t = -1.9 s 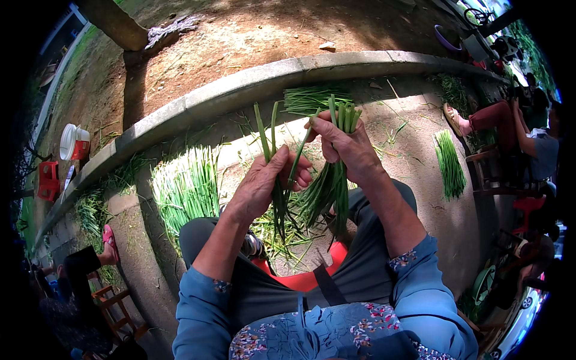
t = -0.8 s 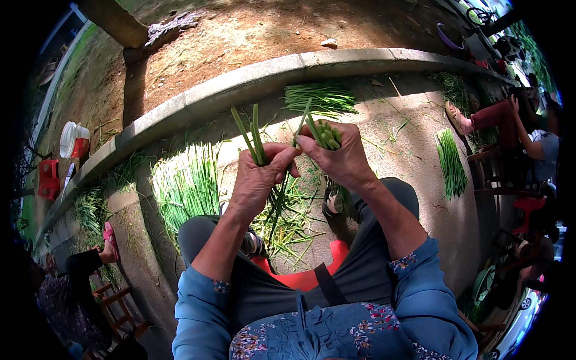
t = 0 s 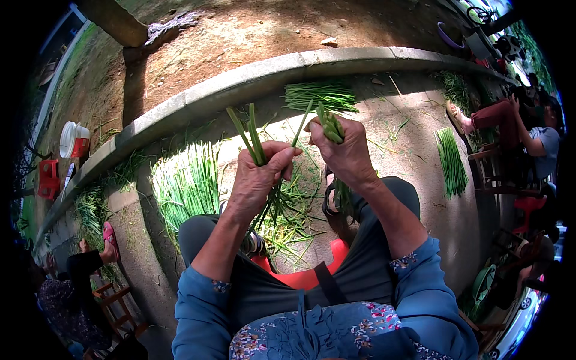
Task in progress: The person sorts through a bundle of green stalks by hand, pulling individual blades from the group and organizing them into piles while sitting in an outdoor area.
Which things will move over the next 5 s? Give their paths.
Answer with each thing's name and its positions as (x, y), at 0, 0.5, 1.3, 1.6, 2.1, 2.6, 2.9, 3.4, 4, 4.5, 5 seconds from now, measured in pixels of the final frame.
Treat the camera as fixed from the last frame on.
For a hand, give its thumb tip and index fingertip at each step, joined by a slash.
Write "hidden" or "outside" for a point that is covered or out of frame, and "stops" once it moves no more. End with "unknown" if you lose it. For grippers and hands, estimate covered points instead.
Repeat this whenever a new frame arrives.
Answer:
thick bundle of green stalks: (336, 148) (332, 162) (332, 159) (329, 163) (330, 164) (338, 160) (337, 162) (338, 159) (328, 163) (332, 159) (329, 164)
thin bunch of green stalks: (264, 167) (268, 167) (276, 167) (279, 167) (282, 168) (276, 166) (275, 166) (274, 164) (279, 167) (262, 162) (278, 165)
left hand: (293, 149)/(300, 154) (295, 149)/(302, 151) (304, 158)/(310, 158) (302, 155)/(311, 165) (305, 157)/(317, 165) (292, 147)/(314, 169) (293, 147)/(309, 168) (295, 148)/(305, 165) (302, 152)/(310, 167) (265, 134)/(288, 154) (300, 154)/(310, 173)
right hand: (311, 130)/(315, 132) (308, 122)/(298, 121) (315, 120)/(306, 131) (308, 124)/(299, 130) (304, 125)/(304, 131) (320, 113)/(310, 118) (307, 130)/(306, 123) (326, 108)/(313, 116) (310, 117)/(297, 123) (333, 104)/(317, 122) (305, 127)/(308, 138)

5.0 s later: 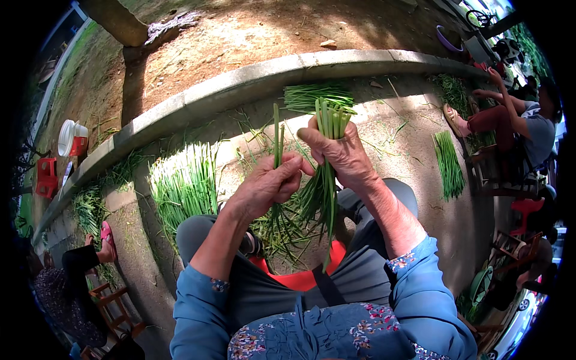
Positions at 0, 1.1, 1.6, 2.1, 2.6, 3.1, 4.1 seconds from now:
thick bundle of green stalks: (328, 166) (329, 167) (328, 167) (330, 159) (330, 157) (337, 162) (358, 158)
thin bunch of green stalks: (277, 166) (267, 163) (267, 163) (267, 163) (269, 164) (264, 162) (244, 154)
left hand: (299, 155)/(309, 175) (285, 144)/(300, 161) (288, 146)/(299, 161) (291, 149)/(300, 161) (295, 151)/(300, 160) (283, 144)/(291, 153) (261, 135)/(269, 146)
right hand: (305, 128)/(307, 140) (300, 141)/(294, 139) (302, 136)/(299, 139) (304, 135)/(305, 141) (307, 137)/(311, 140) (318, 134)/(319, 141) (337, 125)/(334, 131)

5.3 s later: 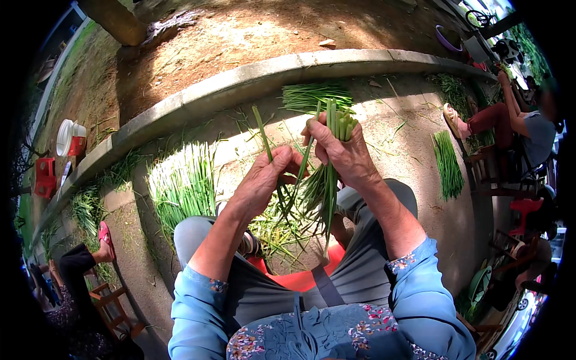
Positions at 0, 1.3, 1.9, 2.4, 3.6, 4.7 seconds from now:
thin bunch of green stalks: (272, 164) (294, 163) stops
left hand: (289, 146)/(302, 164) (299, 158)/(307, 156) (292, 153)/(297, 154) (292, 155)/(294, 156) stops
right hand: (308, 123)/(306, 136) (315, 118)/(314, 127) (305, 137)/(301, 135) (303, 136)/(296, 134) (309, 130)/(301, 130) (318, 122)/(306, 124)

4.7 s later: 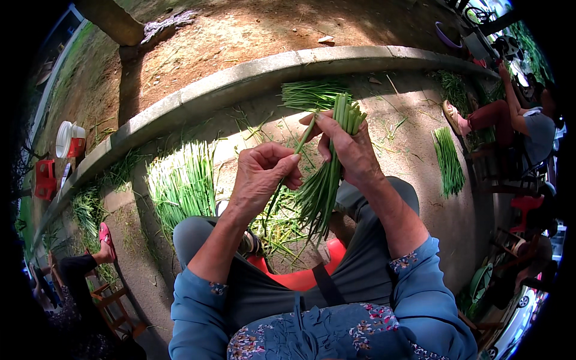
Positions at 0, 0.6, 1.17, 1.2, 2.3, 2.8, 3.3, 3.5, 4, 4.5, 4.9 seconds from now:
right hand: (318, 119)/(306, 122) (321, 118)/(308, 122) (327, 114)/(313, 118) (329, 111)/(315, 116) (306, 139)/(299, 126) (307, 136)/(298, 129) stops

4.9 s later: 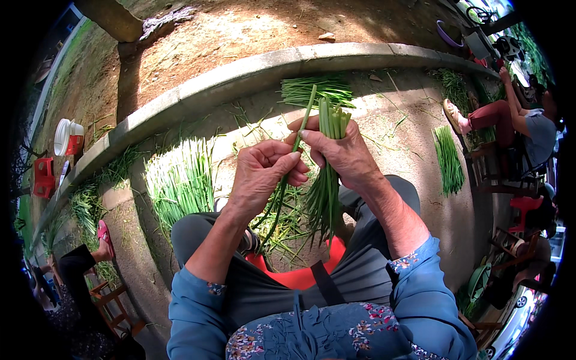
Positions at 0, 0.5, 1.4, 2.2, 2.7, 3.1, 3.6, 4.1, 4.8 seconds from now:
thick bundle of green stalks: (328, 166) (330, 165) (332, 165) (341, 159) (350, 155) (359, 151) (348, 155) (353, 150) (350, 154)
thin bunch of green stalks: (293, 155) (293, 154) (291, 154) (285, 150) (282, 150) (281, 148) (288, 149) (291, 153) (293, 156)
left hand: (295, 153)/(299, 155) (296, 154)/(298, 155) (292, 152)/(296, 152) (291, 151)/(290, 151) (287, 150)/(288, 151) (285, 149)/(285, 152) (287, 149)/(293, 154) (289, 151)/(298, 160) (291, 153)/(302, 167)
right hand: (305, 134)/(294, 128) (305, 133)/(294, 127) (305, 132)/(303, 128) (320, 120)/(316, 127) (342, 104)/(334, 108) (367, 92)/(358, 96) (332, 111)/(325, 104) (334, 110)/(329, 115) (333, 112)/(326, 114)

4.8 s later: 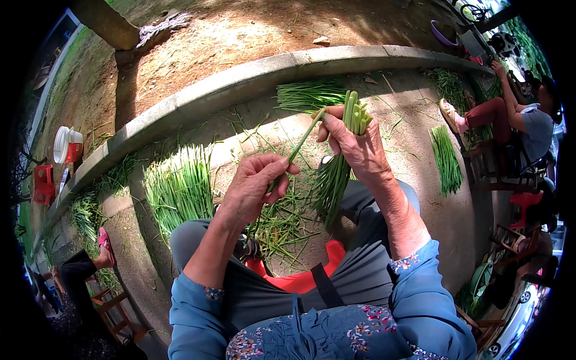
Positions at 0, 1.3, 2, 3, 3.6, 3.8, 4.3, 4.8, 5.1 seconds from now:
thick bundle of green stalks: (344, 158) (340, 159) (343, 160) (333, 164) (326, 163) (337, 163) (343, 154) (334, 152) (334, 153)
thin bunch of green stalks: (288, 162) (288, 158) (290, 159) (291, 156) (284, 154) (294, 151) (293, 152) (282, 155) (278, 154)
left hand: (286, 159)/(297, 172) (285, 155)/(296, 164) (291, 159)/(294, 163) (290, 158)/(298, 164) (286, 156)/(292, 162) (295, 152)/(297, 158) (292, 154)/(292, 157) (283, 159)/(284, 164) (280, 158)/(282, 164)
right hand: (326, 118)/(319, 120) (327, 118)/(320, 116) (330, 123)/(322, 127) (313, 127)/(312, 126) (314, 117)/(308, 123) (320, 116)/(316, 120) (325, 120)/(332, 127) (314, 119)/(321, 126) (313, 121)/(322, 127)

